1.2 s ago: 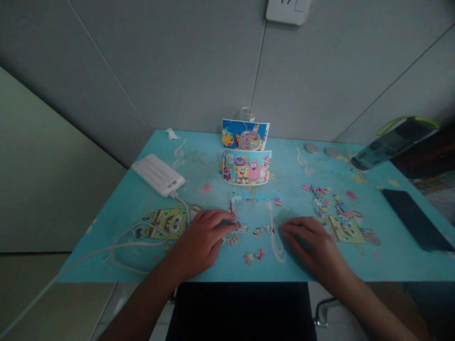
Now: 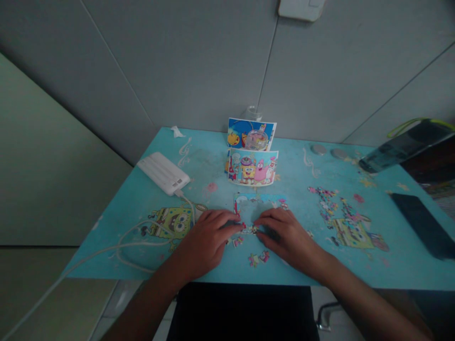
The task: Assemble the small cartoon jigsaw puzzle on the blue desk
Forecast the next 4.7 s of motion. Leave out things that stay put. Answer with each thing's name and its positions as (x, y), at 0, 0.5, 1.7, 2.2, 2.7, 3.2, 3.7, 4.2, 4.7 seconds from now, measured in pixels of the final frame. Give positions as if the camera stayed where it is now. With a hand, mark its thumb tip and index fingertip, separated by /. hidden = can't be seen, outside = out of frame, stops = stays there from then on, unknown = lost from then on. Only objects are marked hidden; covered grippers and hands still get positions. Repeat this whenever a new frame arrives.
small jigsaw piece: (254, 229) (253, 229) (295, 242) stops
small jigsaw piece: hidden hidden (296, 226) (295, 229) (297, 229) (296, 228) (295, 227) (290, 228) (256, 229)
left hand: (226, 237)/(247, 229) (227, 236)/(247, 230) (238, 244)/(250, 229) (236, 243)/(251, 230) (234, 243)/(250, 230) (235, 243)/(251, 229) (237, 244)/(251, 230) stops
right hand: (261, 235)/(254, 225) (260, 234)/(253, 223) (303, 223)/(300, 221) (303, 241)/(298, 239) (318, 230)/(312, 227) (300, 228)/(296, 227) (298, 231)/(292, 221) (293, 227)/(285, 224) (258, 227)/(253, 229)

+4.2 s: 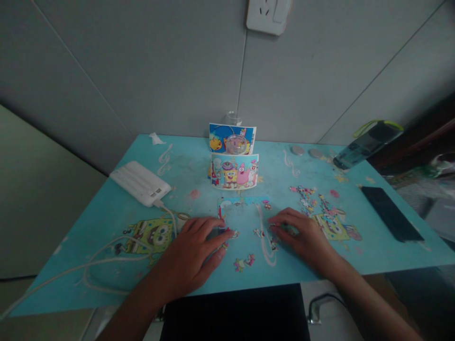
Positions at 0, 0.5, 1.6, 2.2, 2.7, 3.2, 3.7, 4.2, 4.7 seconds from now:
small jigsaw piece: (272, 228) (240, 233) stops
left hand: (222, 250)/(235, 234) (224, 252)/(235, 234) (224, 252)/(234, 234) (223, 250)/(234, 234) (223, 250)/(234, 235) (223, 250)/(234, 235) (221, 251)/(235, 234) (221, 250)/(234, 235) (215, 244)/(231, 230)
right hand: (275, 227)/(268, 225) (242, 231)/(237, 233) (240, 230)/(236, 230) (280, 225)/(276, 225) (279, 253)/(272, 249) (294, 230)/(289, 230) (304, 227)/(300, 225) (290, 234)/(284, 233) (279, 243)/(267, 238)

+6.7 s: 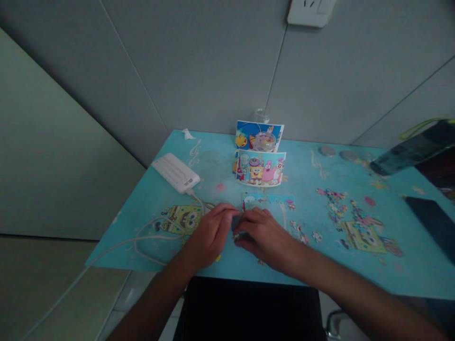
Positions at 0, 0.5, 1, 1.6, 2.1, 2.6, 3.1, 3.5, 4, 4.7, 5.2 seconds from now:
small jigsaw piece: hidden hidden hidden hidden (298, 245) (297, 244) (295, 244) (283, 236) (275, 228) stops
left hand: (231, 216)/(246, 215) (235, 222)/(246, 217) (247, 243)/(257, 232) stops
right hand: (238, 244)/(235, 235) (256, 226)/(253, 229) (275, 227)/(270, 230) (271, 224)/(269, 224) (308, 248)/(301, 243) (302, 249)/(298, 243) (301, 249)/(297, 244) (288, 242)/(285, 236) (280, 234)/(278, 229) (282, 236)/(277, 235) (315, 225)/(306, 222)

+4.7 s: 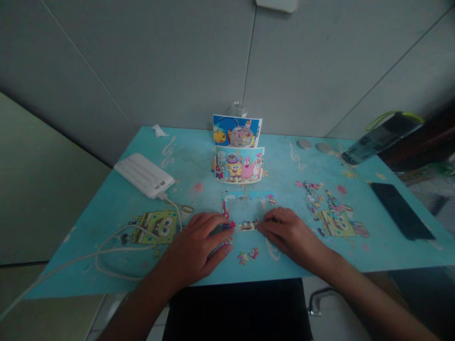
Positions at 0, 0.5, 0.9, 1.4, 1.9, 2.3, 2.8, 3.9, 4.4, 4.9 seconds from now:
small jigsaw piece: hidden hidden hidden (230, 242) (248, 245) hidden hidden hidden hidden hidden
small jigsaw piece: (244, 258) (244, 258) (244, 258) (244, 258) (244, 258) (244, 258) (242, 260) (262, 224) stops
left hand: (227, 246)/(238, 231) (226, 245)/(238, 231) (224, 240)/(237, 231) stops
right hand: (263, 233)/(258, 232) (294, 218)/(286, 216) (283, 230)/(274, 227) (237, 259)/(229, 256) (253, 257)/(246, 253) (278, 247)/(268, 242) (243, 270)/(240, 258) (264, 226)/(261, 222) (269, 231)/(265, 226) (267, 229)/(261, 226)

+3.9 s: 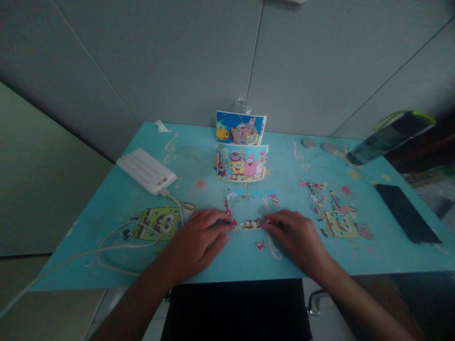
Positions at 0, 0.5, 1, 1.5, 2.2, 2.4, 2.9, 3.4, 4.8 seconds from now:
small jigsaw piece: (264, 223) (265, 226) (264, 223) (265, 225) (267, 223) (265, 223) (265, 222) (269, 220) (279, 218)
right hand: (266, 225)/(264, 221) (271, 231)/(268, 225) (269, 228)/(264, 225) (269, 229)/(266, 223) (269, 227)/(268, 223) (270, 228)/(267, 224) (269, 228)/(263, 220) (278, 225)/(268, 221) (279, 242)/(272, 233)

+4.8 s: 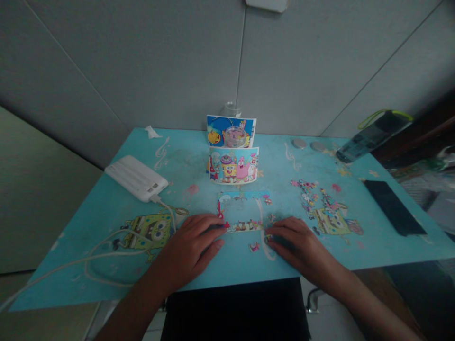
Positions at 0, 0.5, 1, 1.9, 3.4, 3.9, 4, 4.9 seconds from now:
small jigsaw piece: (269, 237) (261, 227) stops
small jigsaw piece: (272, 219) hidden hidden (274, 218) (270, 206) (270, 209) (270, 210) (279, 217)
right hand: (273, 243)/(265, 234) (268, 229)/(261, 224) (270, 229)/(262, 226) (278, 224)/(273, 217) (275, 211)/(271, 206) (276, 215)/(269, 211) (276, 217)/(269, 213) (317, 217)/(312, 211)

